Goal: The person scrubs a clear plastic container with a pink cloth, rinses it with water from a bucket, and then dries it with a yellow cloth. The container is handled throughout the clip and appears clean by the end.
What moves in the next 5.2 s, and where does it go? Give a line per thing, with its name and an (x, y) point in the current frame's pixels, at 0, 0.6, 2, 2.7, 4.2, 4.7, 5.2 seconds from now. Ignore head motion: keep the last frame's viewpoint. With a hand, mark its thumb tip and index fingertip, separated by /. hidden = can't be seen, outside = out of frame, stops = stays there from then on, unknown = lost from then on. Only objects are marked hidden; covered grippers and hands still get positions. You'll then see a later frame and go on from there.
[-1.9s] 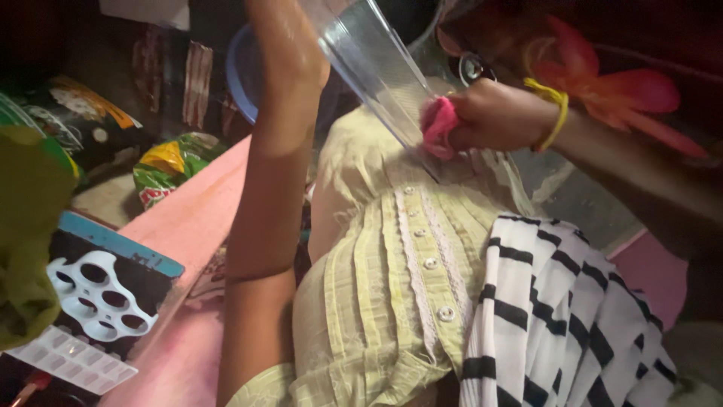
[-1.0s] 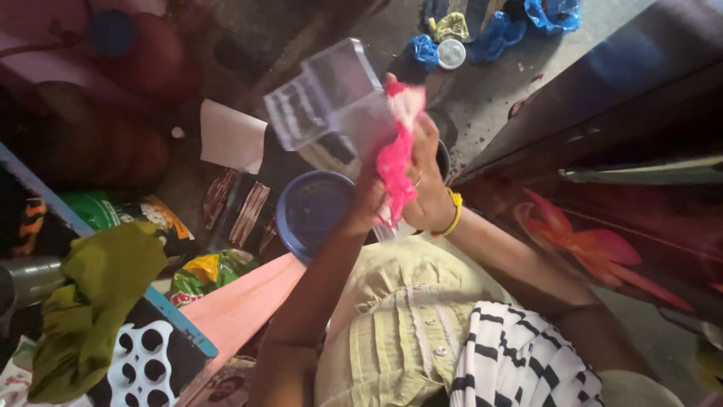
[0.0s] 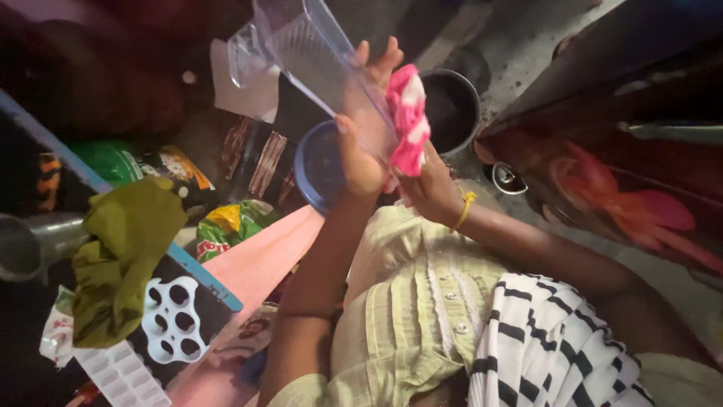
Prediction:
clear plastic fridge door rack: (328, 74) (259, 120) (331, 92) (293, 83) (487, 107) (466, 156) (327, 296)
pink cloth: (408, 119) (432, 155) (443, 134) (447, 182) (509, 27) hidden hidden
left hand: (332, 121)/(362, 51) (179, 158)/(219, 75) (301, 83)/(318, 90) (280, 74)/(294, 87) (469, 172)/(462, 172) (442, 234)/(441, 231) (345, 321)/(335, 319)
right hand: (399, 170)/(392, 147) (417, 175)/(432, 131) (449, 154)/(447, 129) (427, 208)/(449, 163) outside unknown

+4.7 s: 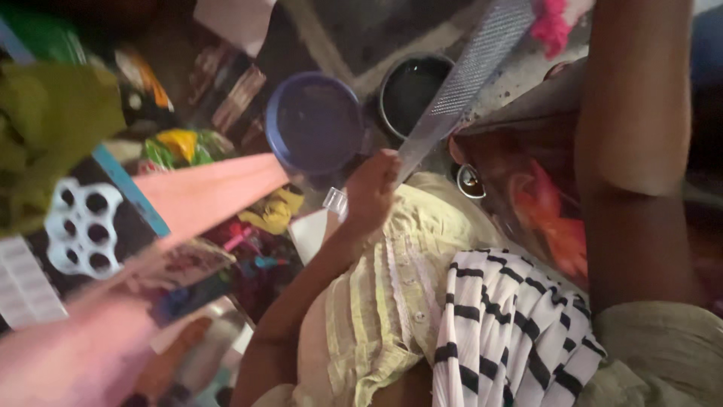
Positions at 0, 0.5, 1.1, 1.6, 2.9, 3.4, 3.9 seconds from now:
clear plastic fridge door rack: (452, 99) (262, 177) (293, 201) (291, 198) (394, 179) (390, 181) (393, 190)
pink cloth: hidden hidden (376, 164) (355, 172) (400, 235) (428, 161) (434, 162)
left hand: (395, 165)/(395, 163) (268, 208)/(260, 203) (314, 219)/(296, 218) (303, 213)/(290, 205) (365, 190)/(369, 188) (378, 196)/(375, 175) (387, 182)/(381, 173)

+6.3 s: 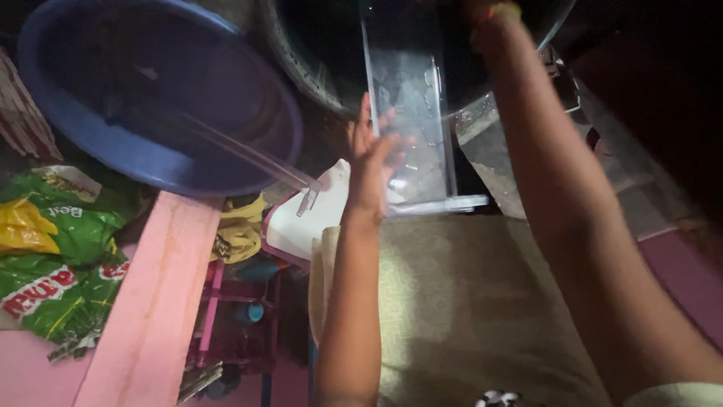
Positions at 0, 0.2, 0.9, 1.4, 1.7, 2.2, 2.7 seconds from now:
clear plastic fridge door rack: (407, 102) (400, 99) (401, 93) (401, 84) (401, 70) (389, 114) (397, 109)
pink cloth: hidden (460, 15) (392, 147) (367, 142) (432, 115) (432, 63) (433, 6)
left hand: (390, 131)/(366, 89) (363, 128)/(360, 84) (376, 122)/(362, 70) (369, 109)/(357, 67) (368, 114)/(354, 68) (380, 180)/(336, 146) (354, 179)/(337, 119)

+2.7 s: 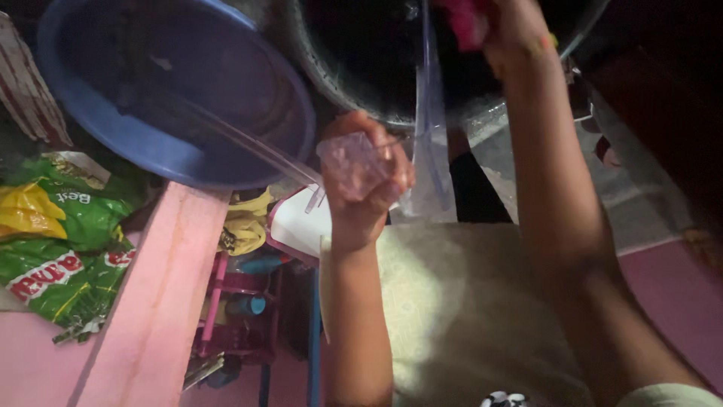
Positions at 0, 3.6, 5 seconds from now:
clear plastic fridge door rack: (424, 124) (454, 128) (415, 156)
pink cloth: (463, 20) hidden (422, 25)
left hand: (378, 193)/(362, 131) (380, 231)/(394, 191) (410, 170)/(384, 140)
right hand: (561, 4)/(518, 1) outside (423, 62)/(420, 47)

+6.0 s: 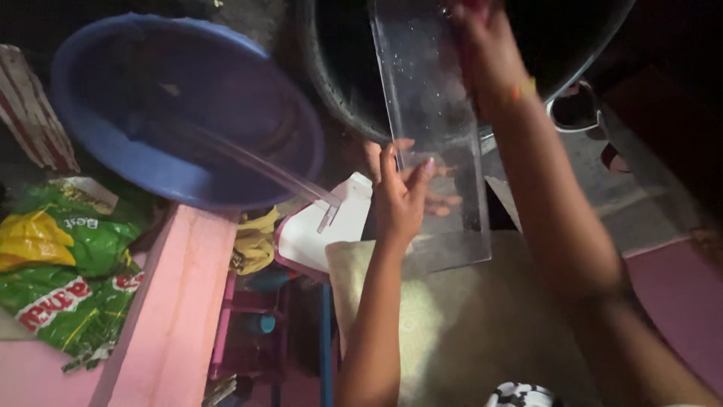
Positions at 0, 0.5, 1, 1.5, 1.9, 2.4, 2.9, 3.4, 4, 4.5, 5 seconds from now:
clear plastic fridge door rack: (435, 136) (424, 126) (425, 156) (429, 166) (421, 147) (415, 150) (421, 147) (443, 168) (459, 172) (496, 169) (484, 129)
pink cloth: (469, 28) (435, 142) (425, 152) (415, 161) (408, 168) (436, 219) (423, 205) (398, 88) (464, 32) (522, 40) (535, 47)
left hand: (429, 161)/(409, 143) (395, 174)/(383, 123) (401, 163)/(381, 122) (392, 156)/(380, 126) (377, 147)/(372, 119) (372, 142)/(366, 119) (375, 145)/(369, 120) (392, 149)/(387, 124) (426, 169)/(398, 125) (454, 178)/(426, 147) (510, 150)/(479, 102)
right hand: (457, 34)/(461, 31) (428, 190)/(435, 140) unknown

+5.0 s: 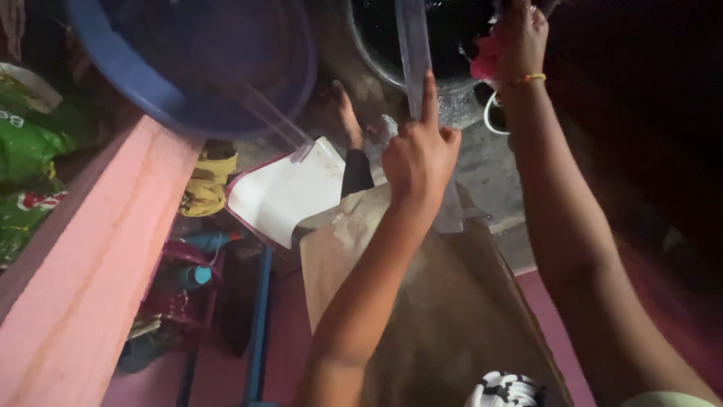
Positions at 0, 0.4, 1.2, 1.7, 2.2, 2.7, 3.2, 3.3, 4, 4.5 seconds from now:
clear plastic fridge door rack: (424, 102) (420, 116) (401, 126) (367, 123) (369, 116) (393, 116) (400, 83) (388, 92) (365, 120) (370, 117)
pink cloth: (487, 57) (481, 46) (483, 32) (473, 36) (473, 35) (469, 58) (426, 121) (440, 129) (508, 44) (466, 80)
left hand: (442, 129)/(424, 73) (436, 142)/(419, 93) (374, 192)/(365, 138) (364, 177)/(369, 134) (370, 170)/(356, 131) (400, 154)/(399, 117) (420, 138)/(407, 120) (405, 133)/(399, 123) (405, 162)/(374, 167) (409, 164)/(377, 167)
right hand: outside/(512, 13) outside (505, 4)/outside outside/(490, 5) (468, 10)/outside (517, 17)/(494, 22) (450, 113)/(429, 108) (441, 115)/(433, 115) (508, 11)/(493, 23) (516, 9)/(491, 49)

